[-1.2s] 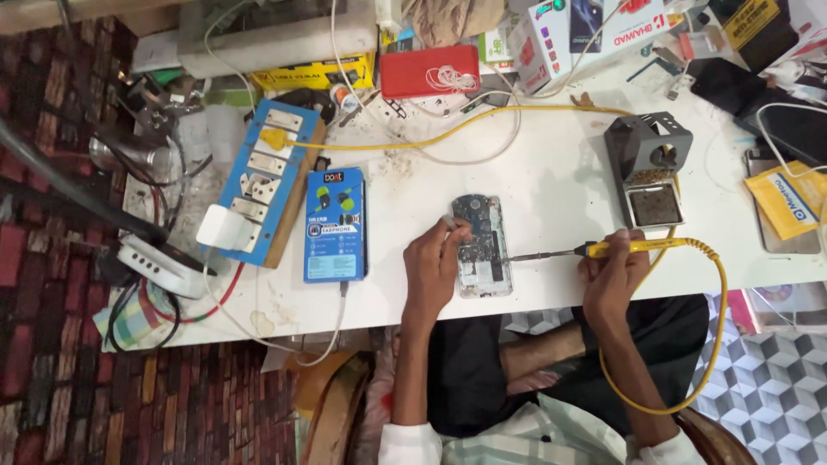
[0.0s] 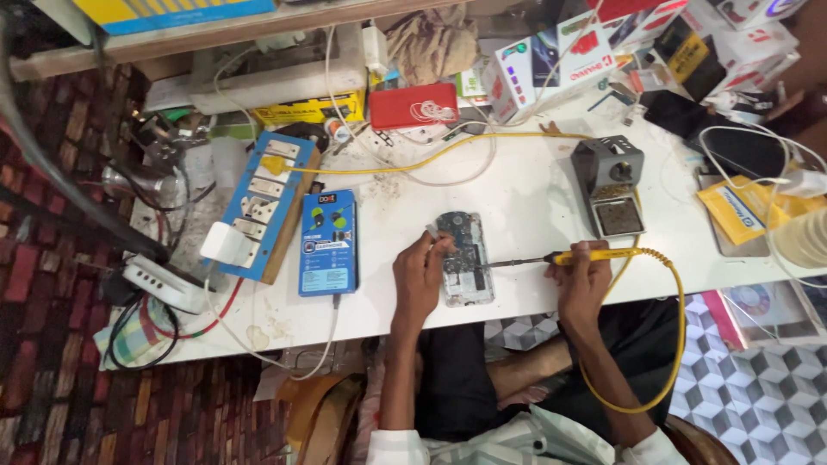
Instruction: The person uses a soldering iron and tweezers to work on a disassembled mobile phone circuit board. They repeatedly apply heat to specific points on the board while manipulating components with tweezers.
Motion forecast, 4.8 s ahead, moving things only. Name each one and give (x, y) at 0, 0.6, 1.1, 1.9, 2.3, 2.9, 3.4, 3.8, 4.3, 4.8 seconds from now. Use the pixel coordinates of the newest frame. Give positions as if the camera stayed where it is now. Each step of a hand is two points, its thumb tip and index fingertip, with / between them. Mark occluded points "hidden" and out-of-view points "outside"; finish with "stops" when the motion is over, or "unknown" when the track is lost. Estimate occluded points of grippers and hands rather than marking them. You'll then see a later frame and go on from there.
right hand: (582, 243)/(571, 251) (593, 244)/(567, 238) (578, 244)/(570, 257) (573, 257)/(563, 266) (569, 258)/(559, 265) (574, 260)/(566, 267) (566, 258)/(556, 268) (568, 259)/(558, 266) (572, 253)/(562, 260) (567, 245)/(554, 251)

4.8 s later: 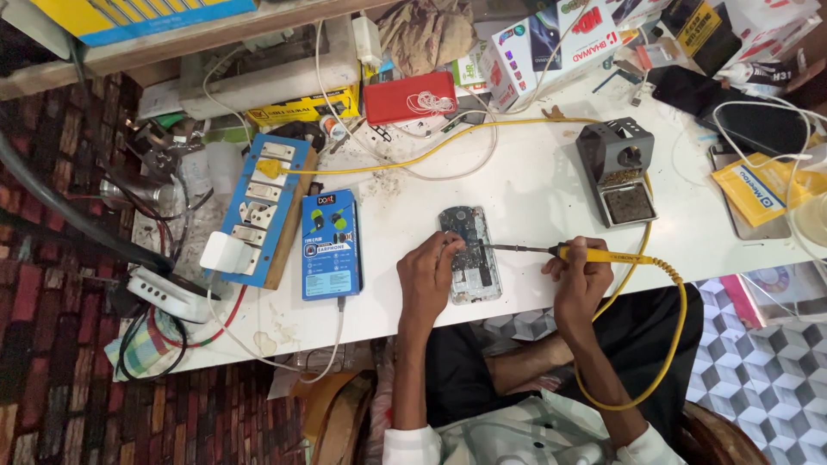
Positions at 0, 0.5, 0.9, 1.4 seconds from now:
left hand: (457, 238)/(457, 239) (455, 238)/(458, 237) (438, 256)/(459, 231) (438, 257)/(465, 231)

